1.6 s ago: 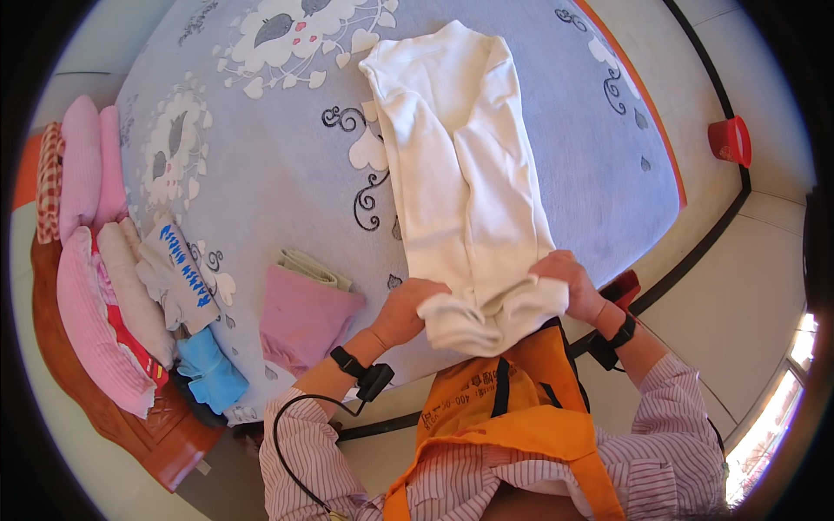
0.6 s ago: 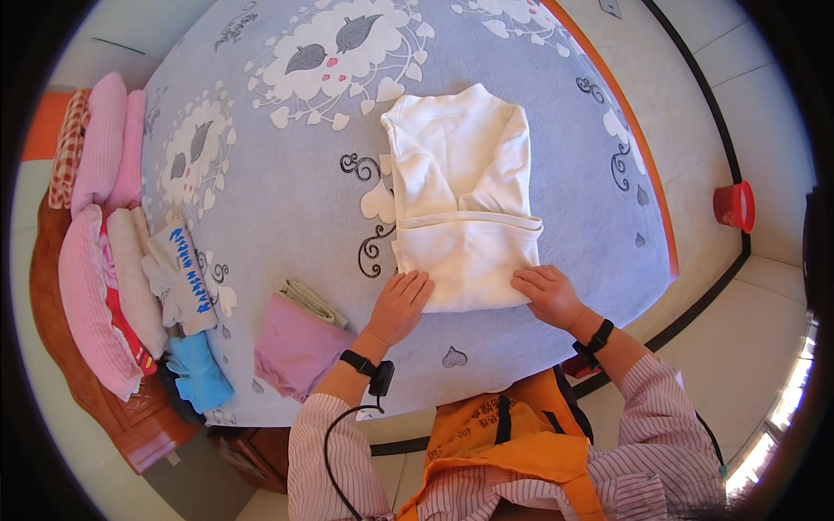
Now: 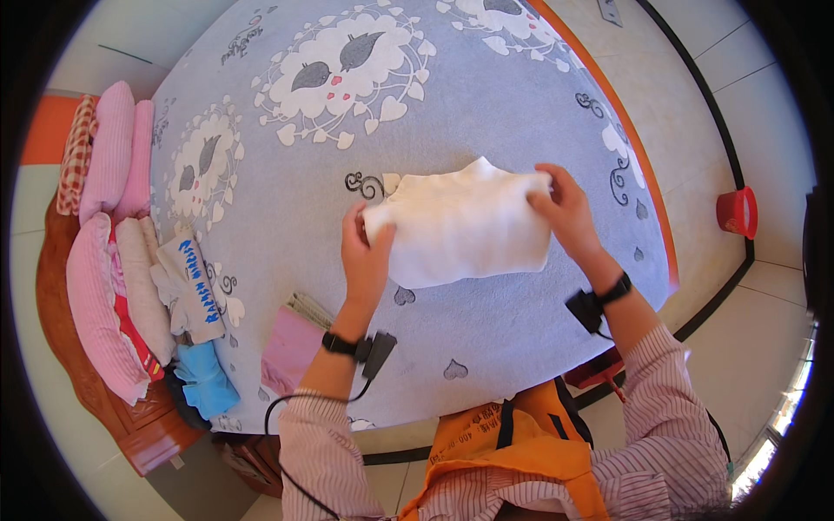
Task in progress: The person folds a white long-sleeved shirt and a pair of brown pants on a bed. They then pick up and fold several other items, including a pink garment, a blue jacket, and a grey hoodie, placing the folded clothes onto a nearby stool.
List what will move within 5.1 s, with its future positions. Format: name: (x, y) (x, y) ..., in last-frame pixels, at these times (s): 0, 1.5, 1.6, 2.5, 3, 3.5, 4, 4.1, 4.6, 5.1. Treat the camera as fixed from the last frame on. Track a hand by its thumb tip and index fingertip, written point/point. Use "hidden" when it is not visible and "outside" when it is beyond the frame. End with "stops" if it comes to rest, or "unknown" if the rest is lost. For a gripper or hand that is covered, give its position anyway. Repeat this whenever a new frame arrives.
white long-sleeved shirt: (463, 224) (455, 213) (468, 212) (464, 250) (472, 245) (470, 242) (476, 235) (476, 230) (464, 225) (455, 250)
left hand: (391, 229)/(369, 207) (456, 256)/(440, 221) (505, 282)/(474, 229) (408, 297)/(377, 280) (418, 204)/(404, 195) (409, 213)/(401, 213) (452, 229)/(418, 202) (469, 237)/(442, 200) (422, 192)/(400, 171) (383, 443)/(377, 432)
right hand: (533, 200)/(537, 174) (503, 233)/(497, 212) (515, 245)/(491, 231) (502, 241)/(501, 207) (539, 210)/(547, 196) (534, 214)/(538, 207) (508, 246)/(517, 219) (488, 248)/(495, 219) (506, 199)/(515, 177) (504, 341)/(496, 325)

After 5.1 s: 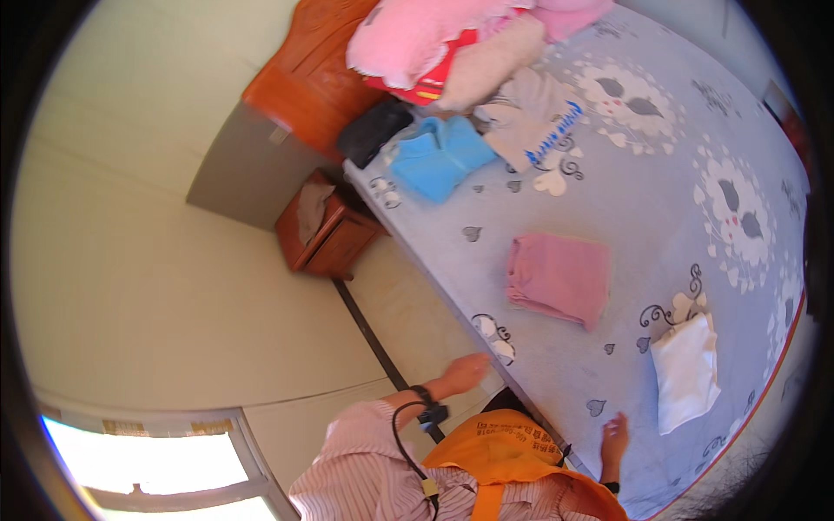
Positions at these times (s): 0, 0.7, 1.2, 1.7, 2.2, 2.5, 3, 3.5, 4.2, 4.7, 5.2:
brown pants: (313, 208) (313, 208) (313, 208) (313, 208) (313, 208) (313, 208) (313, 208) (313, 208) (313, 208) (311, 197) (343, 209)
wooden nightstand drawer: (331, 244) (331, 244) (331, 244) (338, 245) (345, 246) (349, 255) (352, 261) (353, 260) hidden hidden (325, 234)
left hand: (484, 371)/(488, 360) (391, 380)/(387, 382) (343, 264)/(342, 267) (348, 253)/(339, 249) (333, 250)/(342, 249) (343, 263)/(351, 263) (346, 275)/(355, 272) (350, 272)/(351, 271) (338, 227)/(327, 222) (315, 221)/(312, 215) (323, 242)/(335, 229)
right hand: (610, 428)/(620, 416) (585, 400)/(591, 395) (461, 336)/(465, 332) (449, 326)/(457, 324) (460, 316)/(463, 315) (459, 322)/(463, 321) (453, 320)/(458, 319) (450, 325)/(455, 324) (444, 321)/(448, 320) (430, 309)/(435, 308) (378, 209)/(379, 210)

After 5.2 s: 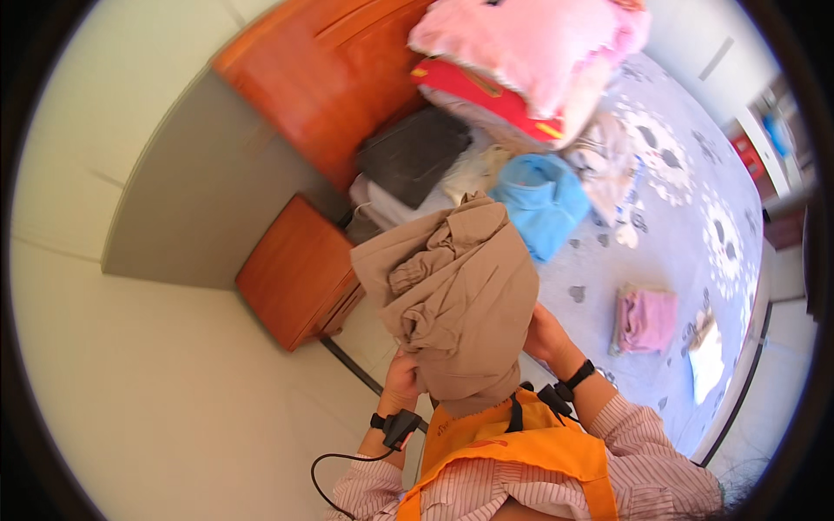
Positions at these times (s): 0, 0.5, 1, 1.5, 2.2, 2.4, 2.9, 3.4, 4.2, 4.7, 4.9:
brown pants: (456, 300) (593, 285) (649, 310) (668, 403) (676, 489) (707, 458) hidden hidden hidden hidden hidden
left hand: (421, 351)/(425, 323) (608, 350)/(619, 319) (642, 324)/(661, 303) (692, 359)/(690, 337) (707, 466)/(707, 463) (761, 424)/(766, 415) unknown
right hand: (526, 298)/(504, 292) (682, 356)/(693, 318) (711, 370)/(724, 352) (725, 456)/(731, 444) unknown

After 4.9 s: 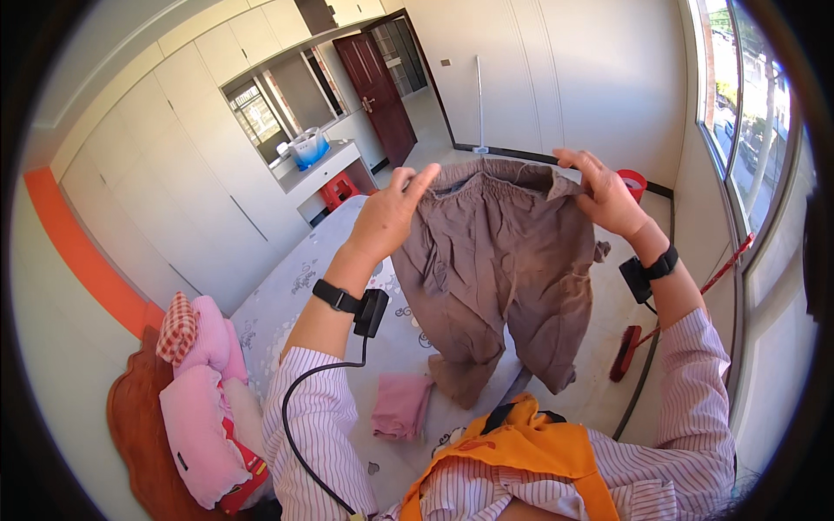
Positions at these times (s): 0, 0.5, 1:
brown pants: (498, 267) (481, 282) (513, 309)
left hand: (403, 205)/(432, 173) (370, 193)/(378, 192) (417, 262)/(412, 264)
right hand: (587, 193)/(561, 161) (591, 259)/(593, 238) (618, 276)/(622, 272)

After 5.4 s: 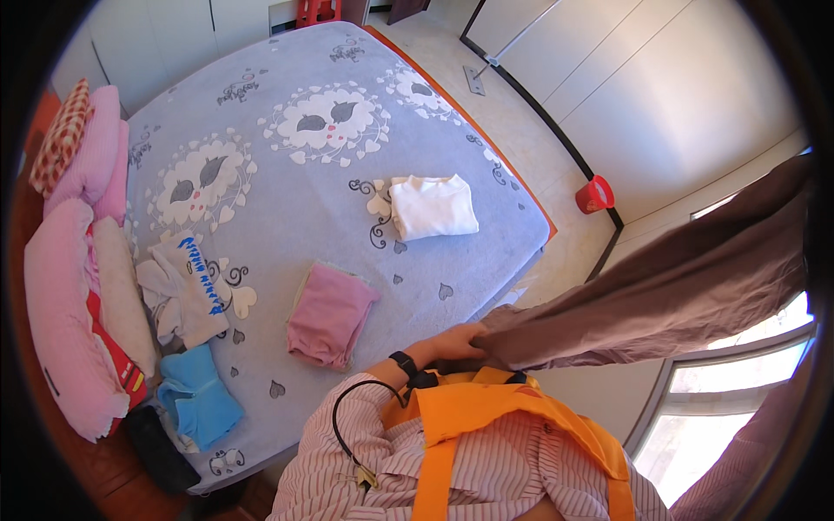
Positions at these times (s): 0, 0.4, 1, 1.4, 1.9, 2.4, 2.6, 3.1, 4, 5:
brown pants: (665, 297) (590, 270) (465, 273) (459, 281) (444, 289) (441, 296) (435, 302) (450, 282) (461, 281) (451, 288)
left hand: (485, 348)/(490, 336) (418, 327)/(424, 320) (338, 350)/(326, 354) (387, 352)/(375, 352) (392, 376)/(385, 378) (397, 362)/(392, 360) (381, 384)/(376, 385) (379, 352)/(372, 351) (378, 363)/(376, 359) (418, 379)/(411, 369)

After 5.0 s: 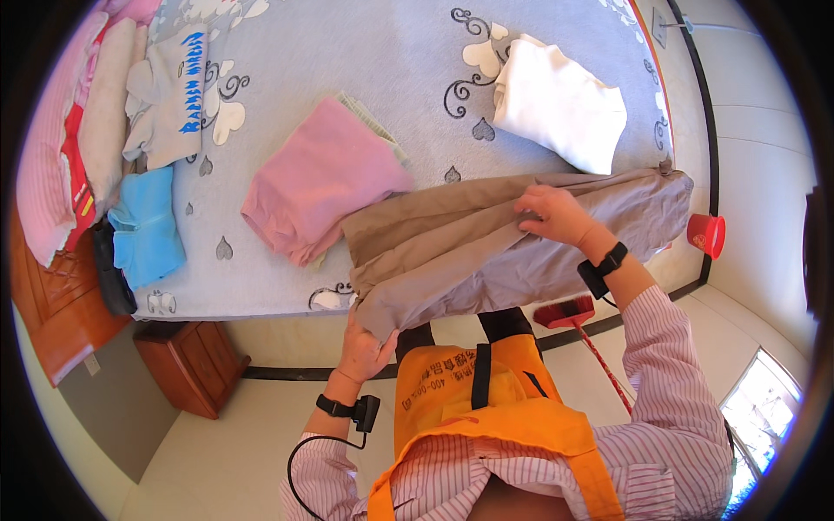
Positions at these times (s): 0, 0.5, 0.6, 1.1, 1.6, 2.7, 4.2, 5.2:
brown pants: (521, 244) (519, 247) (520, 247) (510, 249) (501, 248) (491, 248) (537, 247) (614, 242)
left hand: (395, 333)/(394, 315) (391, 306)/(392, 298) (392, 308)/(392, 296) (394, 315)/(386, 286) (389, 311)/(380, 287) (374, 278)/(364, 264) (333, 330)/(322, 298) (473, 284)/(467, 262)
right hand: (527, 225)/(522, 212) (509, 232)/(510, 227) (510, 231)/(510, 227) (488, 241)/(489, 235) (486, 219)/(490, 217) (474, 230)/(469, 222) (520, 199)/(518, 195) (505, 334)/(523, 282)

